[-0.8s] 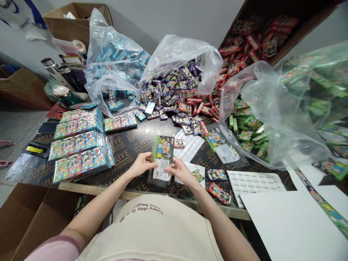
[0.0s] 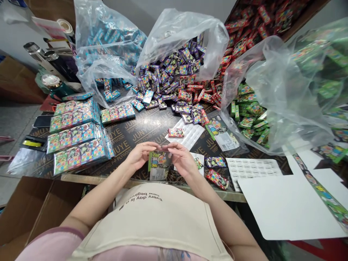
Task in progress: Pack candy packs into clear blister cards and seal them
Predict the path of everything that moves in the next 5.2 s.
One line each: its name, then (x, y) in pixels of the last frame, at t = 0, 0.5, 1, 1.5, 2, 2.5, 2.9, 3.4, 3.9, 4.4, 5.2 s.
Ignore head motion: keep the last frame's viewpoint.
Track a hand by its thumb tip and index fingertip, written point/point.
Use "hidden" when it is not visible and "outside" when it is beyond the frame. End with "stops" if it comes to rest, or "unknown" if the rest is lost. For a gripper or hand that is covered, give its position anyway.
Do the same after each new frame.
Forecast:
clear blister card with green printed backing: (159, 164) (160, 166) (160, 167) (160, 168) (155, 165) (140, 144) (133, 141) (138, 143) (138, 145) (141, 146) (140, 148)
blue candy pack: (138, 104) (138, 104) (138, 104) (138, 104) (138, 104) (136, 103) (142, 134) (166, 143) (163, 147) hidden hidden
left hand: (158, 148)/(157, 146) (153, 149)/(153, 145) (155, 156)/(159, 156) (156, 154)/(158, 156) (148, 146)/(149, 148) (137, 153)/(139, 146) (142, 129)/(145, 134) (152, 151)/(154, 135) (151, 156)/(156, 132) (155, 154)/(153, 128) (157, 152)/(153, 131)
right hand: (168, 149)/(168, 147) (170, 149)/(169, 148) (168, 153)/(167, 151) (167, 152)/(167, 152) (167, 132)/(166, 122) (139, 108)/(139, 103) (153, 134)/(150, 136) (162, 152)/(164, 135) (161, 157)/(162, 139) (160, 149)/(164, 132) (167, 119)/(169, 106)

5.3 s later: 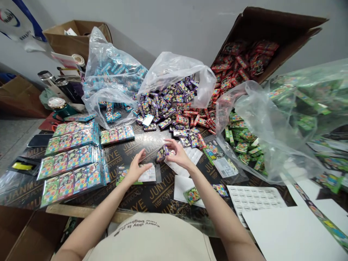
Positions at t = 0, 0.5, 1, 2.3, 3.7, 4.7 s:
clear blister card with green printed backing: (139, 174) (136, 175) (138, 173) (141, 176) (144, 174) (144, 179)
purple candy pack: (163, 154) (157, 169) (166, 173) hidden hidden hidden
red candy pack: (201, 142) (201, 142) (201, 142) (203, 142) (164, 177) hidden
left hand: (153, 167)/(149, 152) (158, 167)/(155, 170) (147, 184)/(152, 159) (151, 185)/(156, 162) (147, 186)/(153, 160) (155, 186)/(166, 181)
right hand: (165, 155)/(164, 140) (159, 181)/(163, 157) (166, 183)/(166, 163) (203, 145)/(210, 137) (164, 187)/(165, 165) (242, 163)/(246, 159)

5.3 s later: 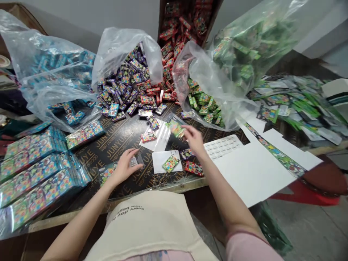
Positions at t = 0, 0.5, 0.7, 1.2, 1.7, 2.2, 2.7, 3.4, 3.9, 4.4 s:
clear blister card with green printed backing: (121, 167) (113, 171) (113, 171) (113, 171) (116, 167) (126, 169) (128, 174) (125, 175) (130, 175) (129, 175)
green candy pack: (177, 129) (136, 162) (137, 170) (130, 148) (140, 156) hidden hidden hidden hidden hidden
left hand: (141, 164)/(141, 150) (132, 156)/(133, 157) (135, 165)/(136, 164) (132, 152)/(131, 152) (126, 175)/(124, 149) (124, 155)/(124, 149) (125, 153)/(126, 154) (126, 155)/(125, 156) (129, 158)/(133, 157) (129, 158)/(132, 157)
right hand: (187, 129)/(184, 126) (139, 174)/(135, 150) (140, 180)/(128, 157) (133, 162)/(133, 139) (142, 165)/(139, 146) (134, 143)/(142, 135) (140, 148)/(141, 144) (133, 152)/(134, 152) (171, 148)/(169, 148) (173, 152)/(170, 154)

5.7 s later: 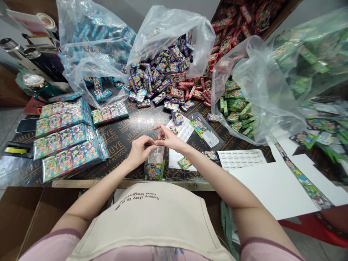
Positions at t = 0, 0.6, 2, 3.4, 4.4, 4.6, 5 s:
clear blister card with green printed backing: (156, 161) (146, 151) (152, 164) (111, 113) stops
green candy pack: (185, 162) (185, 162) (185, 162) (185, 162) (194, 163) (191, 163) hidden
small white sticker sheet: (182, 159) (182, 159) (182, 159) (182, 159) (176, 149) (172, 152) (177, 143)
left hand: (156, 146)/(156, 145) (145, 171)/(160, 159) (154, 149)/(150, 147) (129, 119)/(119, 107) (167, 146)/(160, 147) (163, 148)/(157, 148) (164, 151)/(154, 142)
right hand: (154, 143)/(154, 132) (194, 151)/(193, 151) (152, 144)/(152, 131) (194, 145)/(190, 144) (186, 166)/(192, 149) (194, 154)/(192, 143) (182, 149)/(183, 138)

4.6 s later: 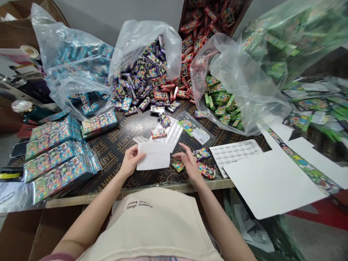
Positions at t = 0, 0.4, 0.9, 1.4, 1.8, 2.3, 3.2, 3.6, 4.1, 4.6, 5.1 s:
clear blister card with green printed backing: (194, 129) (194, 129) (194, 129) (194, 129) (194, 129) (194, 129) (194, 129) (143, 142) (133, 163) (134, 163) (138, 157)
green candy pack: (178, 165) hidden hidden hidden hidden (193, 159) (173, 159) stops
small white sticker sheet: (153, 156) (158, 146) (154, 149) (155, 160) (155, 163) (167, 165) (172, 160) stops
left hand: (146, 154)/(142, 154) (146, 156)/(138, 148) (146, 154)/(144, 150) (143, 152)/(143, 154) (145, 156)/(142, 157) (156, 154)/(154, 156) (151, 150)/(151, 146) (148, 147)/(145, 134) (135, 160)/(144, 150) (135, 158)/(142, 155) (134, 149)/(130, 159)
right hand: (179, 155)/(178, 144) (165, 152)/(166, 140) (161, 155)/(161, 147) (162, 153)/(162, 156) (164, 154)/(165, 157) (189, 161)/(198, 148) (198, 137)/(196, 127) (153, 150)/(149, 141) (135, 152)/(142, 147) (143, 145)/(143, 132) (139, 157)/(139, 148)

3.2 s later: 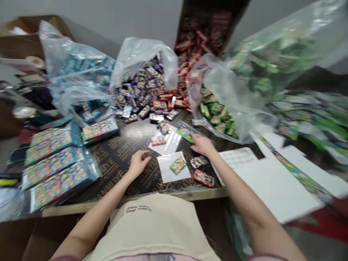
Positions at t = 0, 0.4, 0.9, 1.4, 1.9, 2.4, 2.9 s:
clear blister card with green printed backing: (191, 138) (141, 150) (132, 170) (132, 171) (136, 165) (142, 172) (139, 175)
left hand: (151, 158)/(151, 153) (148, 155)/(145, 141) (135, 168)/(144, 157) (136, 166)/(142, 162) (134, 157)/(131, 166) (135, 158)/(140, 156) (136, 158)/(137, 155)
right hand: (195, 145)/(193, 135) (153, 158)/(149, 149) (136, 159)/(142, 154) (143, 153)/(144, 140) (140, 164)/(139, 156) (144, 158)/(146, 151) (147, 154)/(147, 152)

